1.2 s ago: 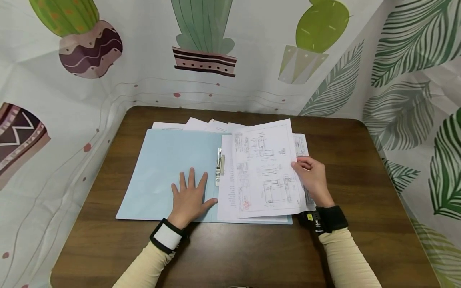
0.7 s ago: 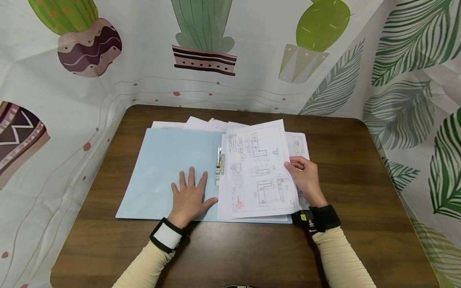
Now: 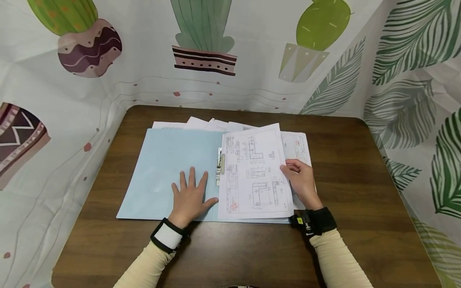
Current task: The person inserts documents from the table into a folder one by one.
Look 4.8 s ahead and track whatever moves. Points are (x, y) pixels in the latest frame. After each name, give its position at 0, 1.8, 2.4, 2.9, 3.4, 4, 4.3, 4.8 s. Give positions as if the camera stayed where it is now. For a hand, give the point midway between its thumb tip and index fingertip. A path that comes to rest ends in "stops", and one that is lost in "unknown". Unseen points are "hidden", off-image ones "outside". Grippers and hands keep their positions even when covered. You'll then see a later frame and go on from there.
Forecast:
right hand: (279, 165) (275, 168) (277, 167) (274, 171) (274, 172) (274, 172) (274, 172) (289, 160)

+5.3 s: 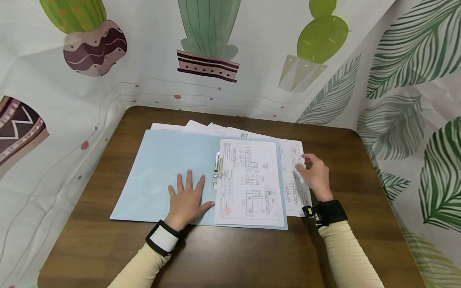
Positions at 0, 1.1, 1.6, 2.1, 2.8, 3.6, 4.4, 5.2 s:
technical drawing sheet with a faint red mark: (292, 175) (291, 177) (291, 177) (291, 177) (292, 177) (297, 175) (320, 167) (344, 162)
right hand: (297, 160) (292, 161) (290, 163) (289, 162) (301, 160) (313, 161) (347, 154) (379, 151)

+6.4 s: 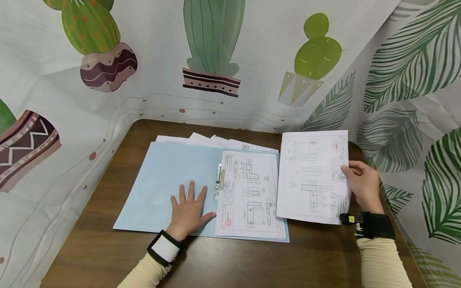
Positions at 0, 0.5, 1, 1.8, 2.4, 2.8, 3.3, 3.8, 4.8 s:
technical drawing sheet with a faint red mark: (313, 176) (288, 180) (272, 185) (258, 190) (251, 192) stops
right hand: (341, 164) (311, 166) (295, 170) (281, 175) (274, 177) stops

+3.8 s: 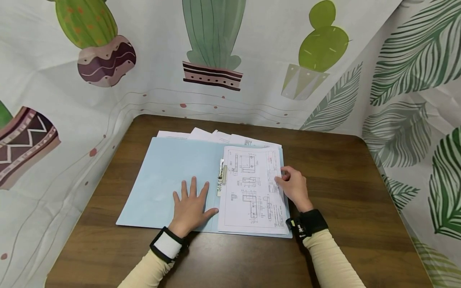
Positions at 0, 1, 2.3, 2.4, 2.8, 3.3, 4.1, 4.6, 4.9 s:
technical drawing sheet with a faint red mark: (253, 188) (249, 186) (237, 187) stops
right hand: (275, 173) (274, 174) (273, 143) (269, 141) (261, 142) (261, 144) (265, 146) (275, 145) (277, 144)

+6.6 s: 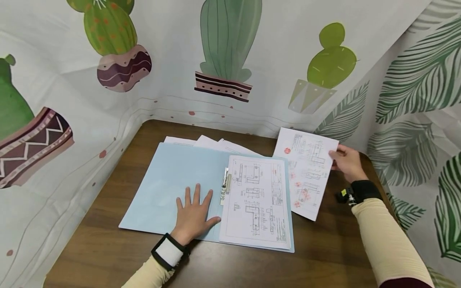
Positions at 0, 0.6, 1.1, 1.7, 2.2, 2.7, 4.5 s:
drawing sheet with many red stamps: (304, 173) (352, 169) (348, 175) (309, 186) (277, 195) (261, 197) (256, 199)
right hand: (326, 149) (388, 145) (379, 146) (330, 152) (295, 161) (282, 165) (276, 167)

